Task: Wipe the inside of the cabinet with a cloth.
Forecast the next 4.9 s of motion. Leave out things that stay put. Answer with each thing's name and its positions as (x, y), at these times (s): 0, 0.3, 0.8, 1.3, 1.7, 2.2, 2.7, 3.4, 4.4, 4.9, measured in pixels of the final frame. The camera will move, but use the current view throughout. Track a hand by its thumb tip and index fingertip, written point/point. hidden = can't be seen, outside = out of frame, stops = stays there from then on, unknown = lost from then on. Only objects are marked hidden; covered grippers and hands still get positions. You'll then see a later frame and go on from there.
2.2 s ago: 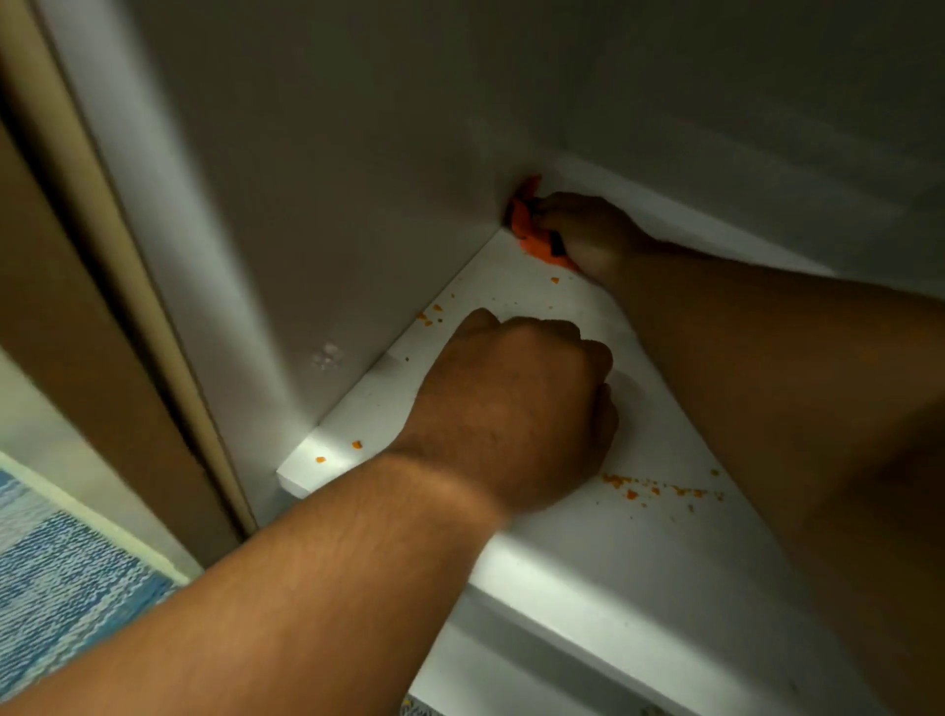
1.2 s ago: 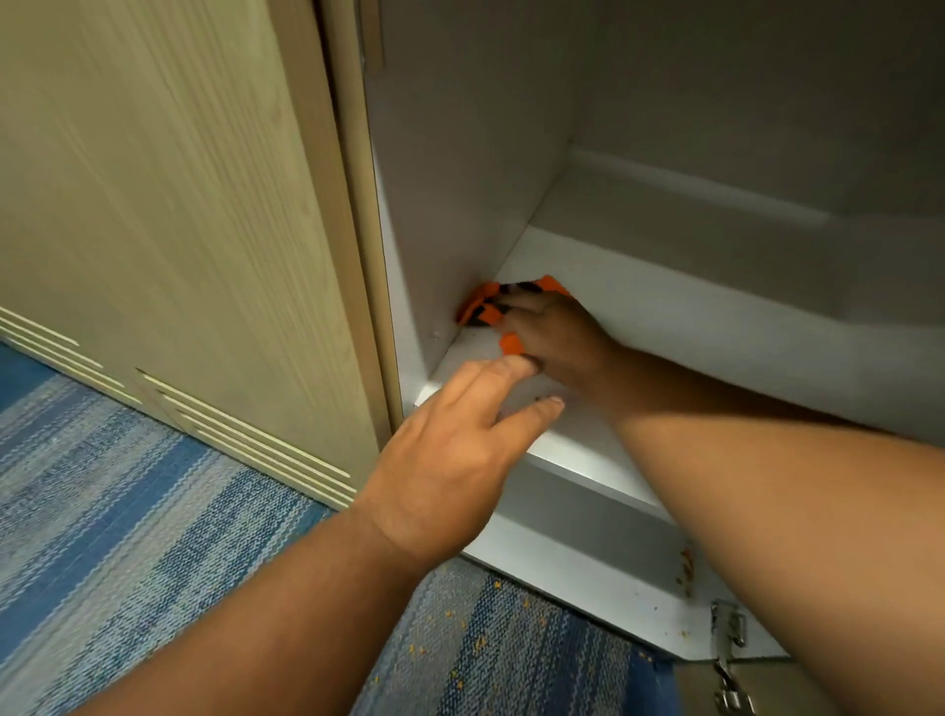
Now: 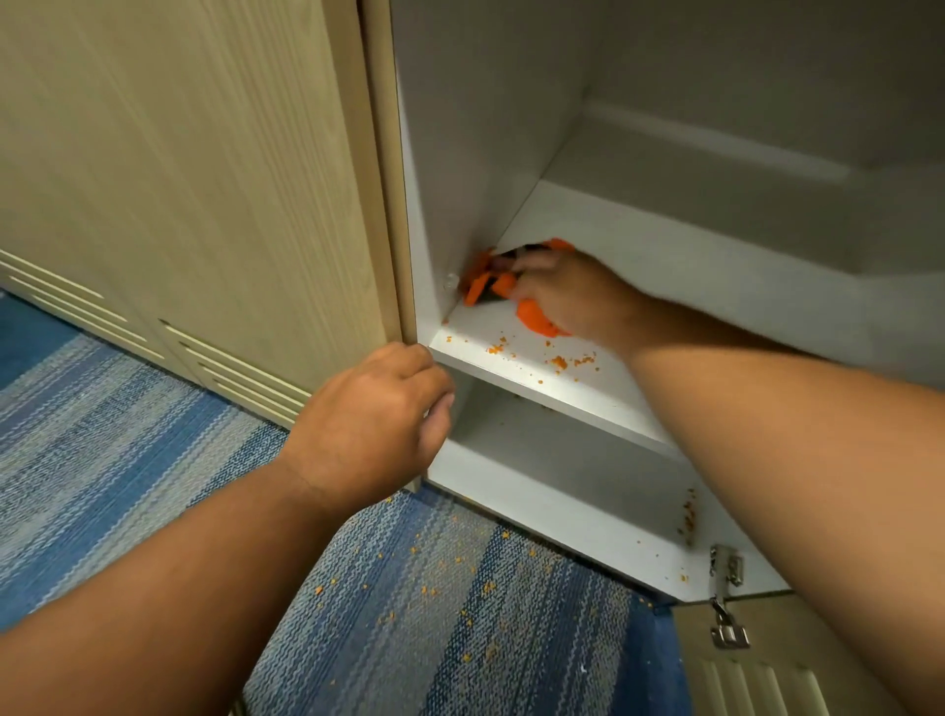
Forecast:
orange and black cloth: (517, 282) (529, 282) (525, 288) (517, 294) (647, 234) (610, 296) (698, 315) (593, 315) (619, 361) (628, 328)
left hand: (447, 394)/(441, 394) (445, 400)/(439, 399) (391, 355)/(425, 267) (394, 347)/(429, 267) (433, 372)/(462, 289) (519, 361)/(505, 314) (526, 351)/(510, 321) (448, 393)/(440, 400) (646, 324)/(640, 280) (587, 351)/(652, 317)
right hand: (513, 287)/(501, 288) (531, 269)/(527, 282) (469, 312)/(457, 302) (473, 315)/(458, 299) (676, 205)/(645, 180) (635, 284)/(637, 311) (672, 313)/(671, 298) (541, 314)/(544, 281) (727, 302)/(717, 303) (732, 296)/(721, 297)

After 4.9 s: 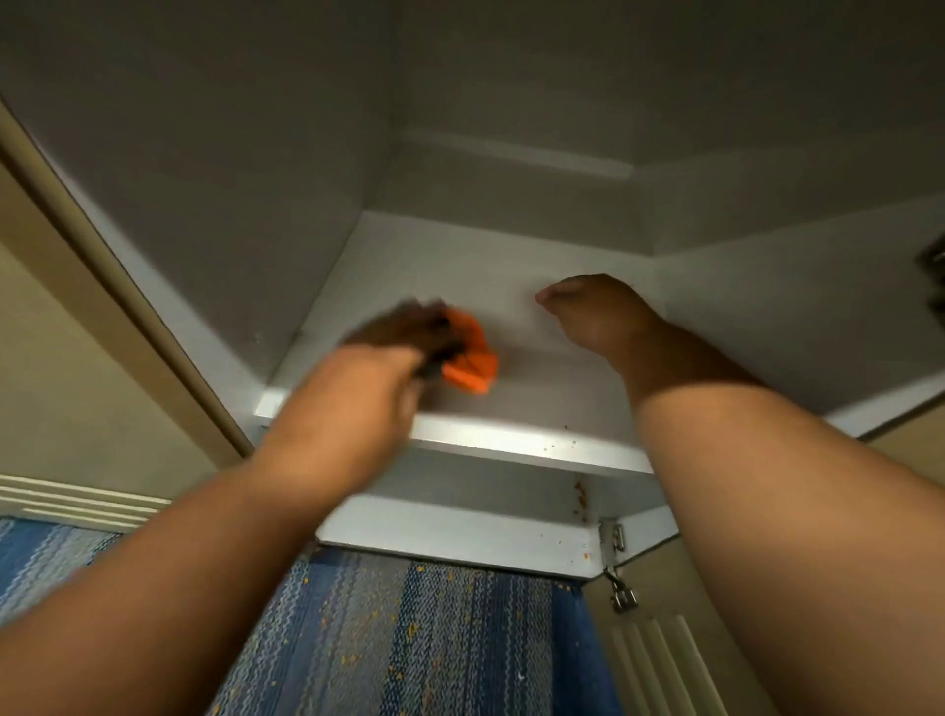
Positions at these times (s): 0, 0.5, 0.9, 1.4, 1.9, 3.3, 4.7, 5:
orange and black cloth: (447, 350) (403, 382) (521, 447) (474, 388) (510, 385) (422, 374) (587, 271) (512, 395)
left hand: (415, 381)/(467, 335) (460, 387)/(463, 340) (549, 496)/(591, 464) (509, 424)/(536, 389) (537, 421)/(568, 402) (459, 388)/(473, 345) (368, 393)/(386, 358) (329, 481)/(346, 436)
right hand: (549, 294)/(545, 295) (558, 311)/(546, 289) (623, 317)/(612, 298) (627, 385)/(626, 351) (661, 359)/(641, 361) (634, 391)/(626, 369) (560, 255)/(560, 254) (505, 381)/(483, 373)

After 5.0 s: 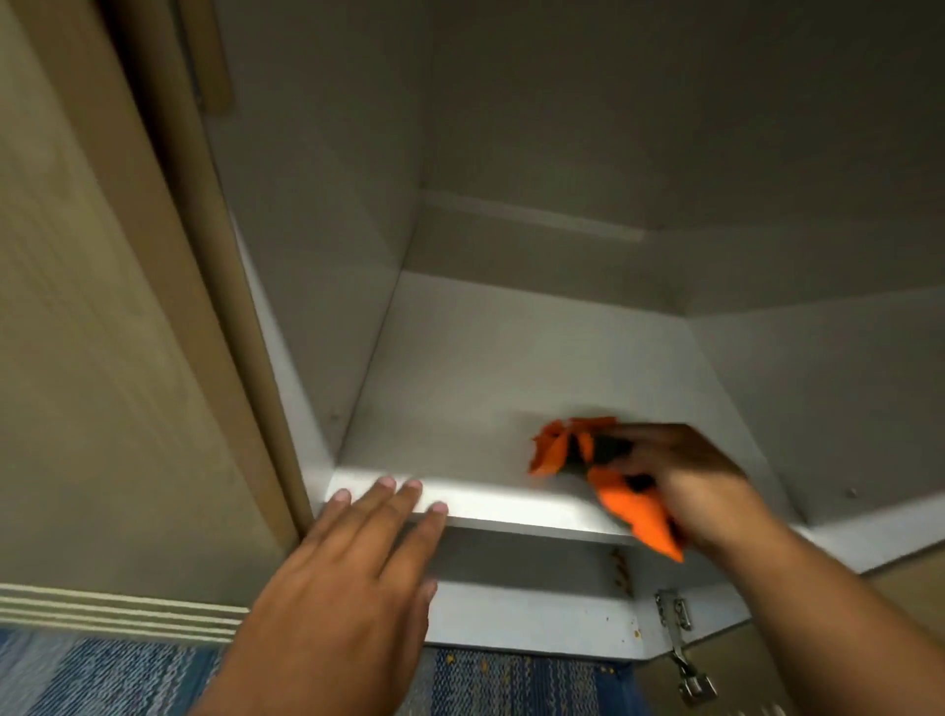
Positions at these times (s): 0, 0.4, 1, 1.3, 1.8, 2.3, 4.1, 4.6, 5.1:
orange and black cloth: (605, 468) (455, 429) (602, 477) (562, 499) (536, 330) (480, 321) (478, 262) (470, 245) (463, 229)
left hand: (420, 577)/(425, 520) (400, 625)/(408, 580) (439, 657)/(440, 626) (492, 577)/(503, 542) (472, 560)/(469, 454) (429, 575)/(456, 502) (516, 454)/(489, 435) (520, 463)/(497, 431) (523, 466)/(503, 433)
right hand: (595, 453)/(570, 444) (424, 424)/(400, 388) (613, 461)/(591, 465) (583, 489)/(561, 496) (486, 334)/(480, 308) (436, 326)/(418, 308) (495, 256)/(485, 257) unknown

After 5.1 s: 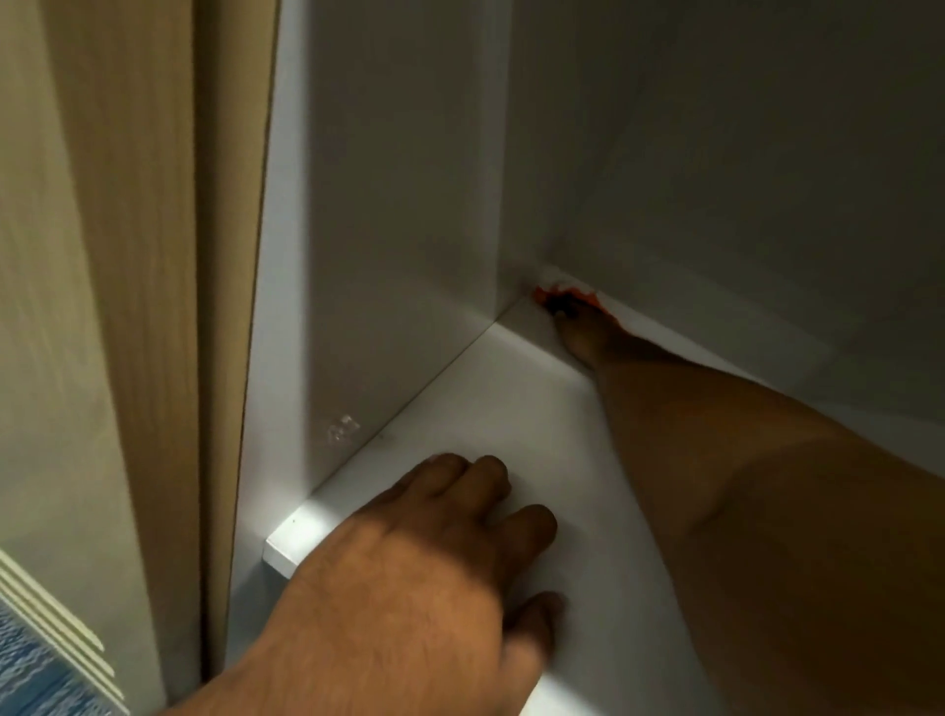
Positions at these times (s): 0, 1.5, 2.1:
orange and black cloth: (571, 306) (670, 684) outside
left hand: (561, 632)/(543, 560) outside outside
right hand: (549, 301)/(545, 285) outside outside

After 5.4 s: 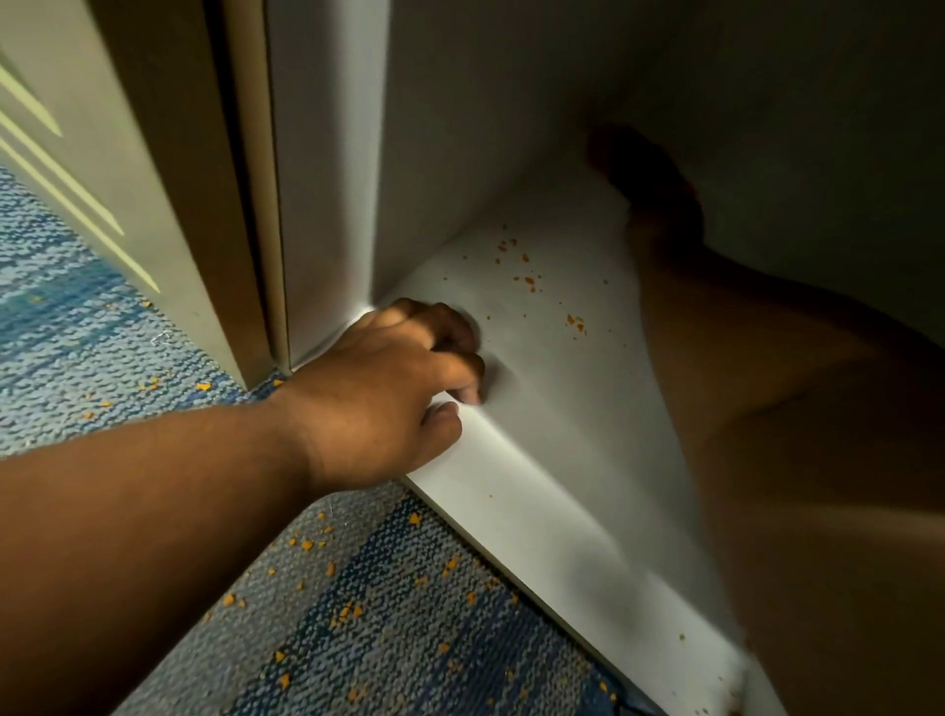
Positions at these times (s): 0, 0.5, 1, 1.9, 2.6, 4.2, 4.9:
orange and black cloth: hidden hidden (555, 178) (569, 296) (498, 359) (614, 224) (535, 339)
left hand: (458, 408)/(477, 399) (456, 412)/(474, 402) (458, 416)/(477, 406) (280, 464)/(318, 429) (210, 495)/(283, 436) (409, 412)/(428, 363) (254, 321)/(83, 209)

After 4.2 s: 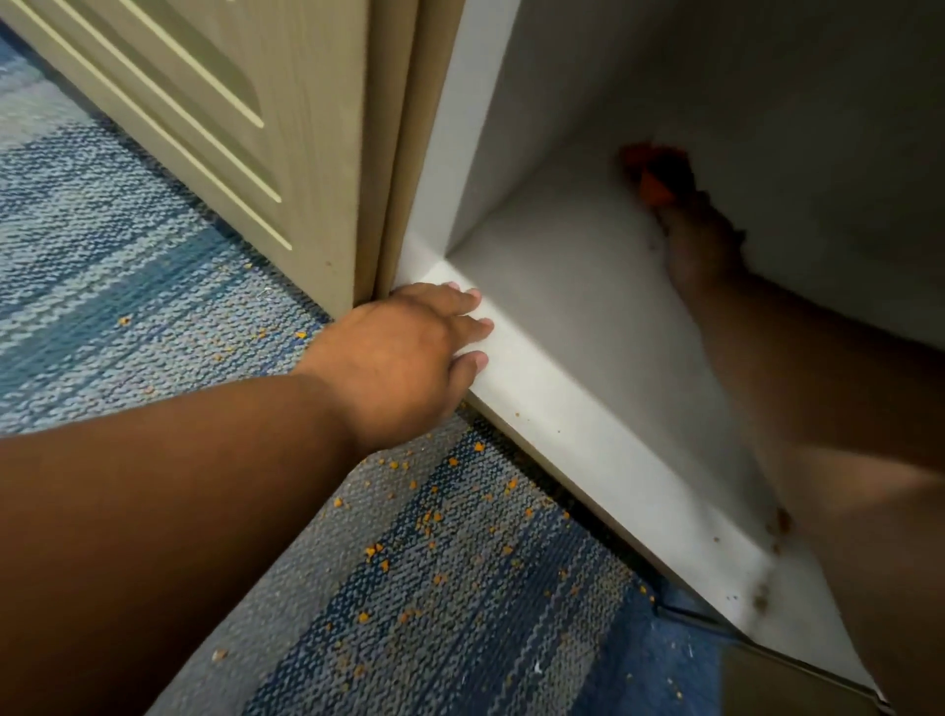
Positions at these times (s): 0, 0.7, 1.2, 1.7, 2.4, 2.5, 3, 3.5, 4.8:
orange and black cloth: (661, 176) (591, 283) (577, 247) (682, 310) (688, 427) (774, 349) (491, 396) (456, 321) (725, 223)
left hand: (487, 345)/(497, 307) (379, 267)/(248, 184) (380, 278)/(248, 181) (420, 389)/(422, 356) (465, 373)/(480, 342) (461, 370)/(478, 341) (354, 393)/(377, 364) (370, 415)/(387, 390) (536, 373)/(563, 317)
right hand: (652, 214)/(647, 216) (595, 320)/(590, 300) (582, 289)/(562, 254) (765, 283)/(745, 282) (760, 437)/(726, 429) (846, 341)/(817, 341) (533, 414)/(509, 406) (428, 372)/(409, 339) (700, 225)/(681, 222)

